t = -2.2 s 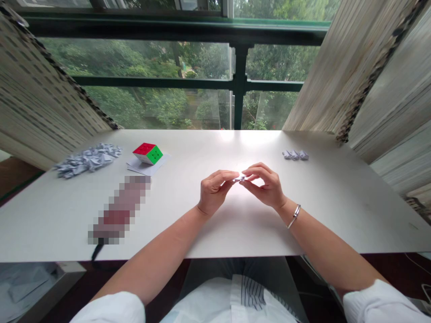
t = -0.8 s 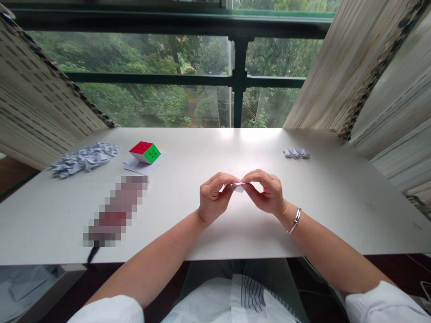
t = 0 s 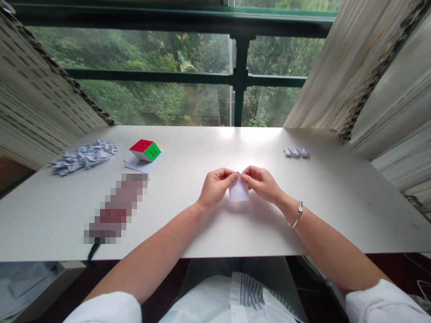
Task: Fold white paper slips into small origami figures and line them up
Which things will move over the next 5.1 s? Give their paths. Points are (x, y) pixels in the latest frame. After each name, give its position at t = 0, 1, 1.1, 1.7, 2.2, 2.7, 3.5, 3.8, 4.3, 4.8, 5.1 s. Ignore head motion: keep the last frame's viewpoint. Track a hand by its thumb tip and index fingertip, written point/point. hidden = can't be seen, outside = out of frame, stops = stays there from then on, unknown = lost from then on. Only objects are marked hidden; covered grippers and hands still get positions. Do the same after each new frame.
white origami paper: (239, 188) (241, 190) (238, 184) (236, 175) (236, 172) (236, 171) stops
left hand: (241, 175)/(238, 178) (241, 179)/(235, 179) (237, 176)/(231, 175) (235, 171)/(232, 169) (235, 171)/(226, 168) (237, 172)/(231, 164) (237, 171)/(230, 164) (236, 171)/(230, 165) (236, 170)/(229, 166) (237, 170)/(231, 166) (239, 172)/(234, 169)
right hand: (240, 176)/(243, 180) (241, 178)/(243, 182) (244, 177)/(241, 176) (243, 186)/(238, 183) (242, 180)/(243, 183) (242, 175)/(245, 178) (242, 173)/(246, 176) stops

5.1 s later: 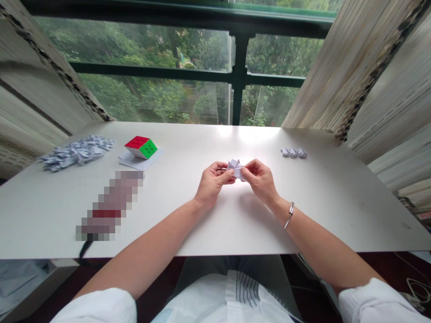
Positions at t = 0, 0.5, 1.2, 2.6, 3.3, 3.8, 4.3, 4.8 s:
white origami paper: (236, 170) (235, 174) (235, 174) (236, 173) (235, 171) (234, 170) (232, 178) (232, 179)
left hand: (235, 171)/(230, 168) (235, 171)/(236, 173) (237, 173)/(236, 175) (238, 177)/(237, 174) (236, 175)/(232, 177) (236, 176)/(234, 171) (235, 172)/(231, 172) (236, 172)/(232, 175)

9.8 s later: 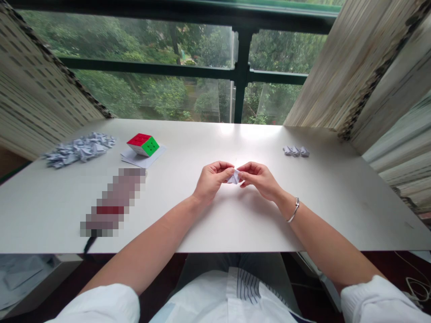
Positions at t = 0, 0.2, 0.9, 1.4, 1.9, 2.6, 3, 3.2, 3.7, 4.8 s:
white origami paper: (234, 177) (235, 177) (234, 178) (234, 179) (234, 180) (232, 181) (231, 185) (231, 184) (232, 182) (234, 179)
left hand: (236, 170)/(233, 169) (237, 170)/(233, 169) (238, 171)/(233, 171) (237, 170)/(235, 172) (239, 173)/(235, 174) (240, 175)/(237, 175) (239, 178)/(235, 180) (238, 179)/(236, 179) (236, 176)/(235, 172) (233, 175)/(232, 169)
right hand: (238, 174)/(239, 173) (238, 174)/(240, 173) (237, 174)/(239, 174) (235, 177)/(241, 179) (235, 178)/(241, 180) (234, 180)/(240, 187) (234, 184)/(238, 189) (234, 184)/(238, 189) (238, 184)/(240, 187) (238, 183)/(243, 185)

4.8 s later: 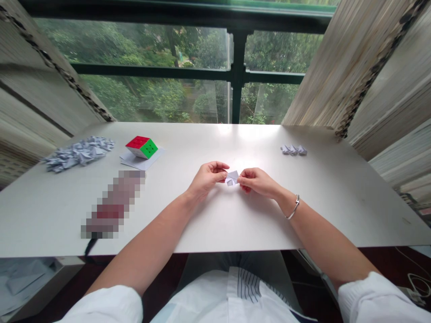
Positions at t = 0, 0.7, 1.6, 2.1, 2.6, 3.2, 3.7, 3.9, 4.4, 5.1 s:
white origami paper: (232, 179) (236, 171) (235, 171) (236, 172) (236, 172) (237, 168) (239, 172) (240, 174) (241, 175) (237, 176)
left hand: (231, 175)/(230, 169) (236, 175)/(234, 167) (235, 170)/(234, 166) (236, 173)/(234, 166) (237, 174)/(235, 167) (235, 173)/(231, 166) (237, 175)/(233, 171) (238, 178)/(235, 172) (238, 172)/(237, 176) (235, 170)/(232, 173)
right hand: (236, 182)/(241, 184) (241, 166)/(242, 168) (238, 172)/(235, 169) (241, 171)/(238, 168) (239, 173)/(237, 170) (246, 165)/(245, 168) (240, 169)/(242, 170) (240, 168)/(242, 171) (239, 168)/(242, 171) (240, 172)/(241, 171)

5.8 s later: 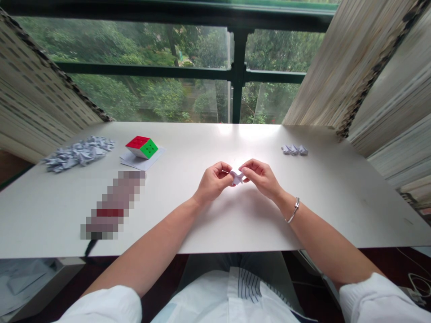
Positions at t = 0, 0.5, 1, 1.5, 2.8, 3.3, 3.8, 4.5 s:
white origami paper: (237, 178) (235, 174) (236, 174) (238, 175) (237, 181) (235, 178) (236, 178) (231, 172)
left hand: (238, 176)/(232, 174) (237, 181)/(235, 175) (236, 176)/(235, 174) (237, 173)/(234, 166) (239, 175)/(234, 173) (236, 170)/(235, 169) (238, 172)/(232, 173) (232, 165)/(229, 166)

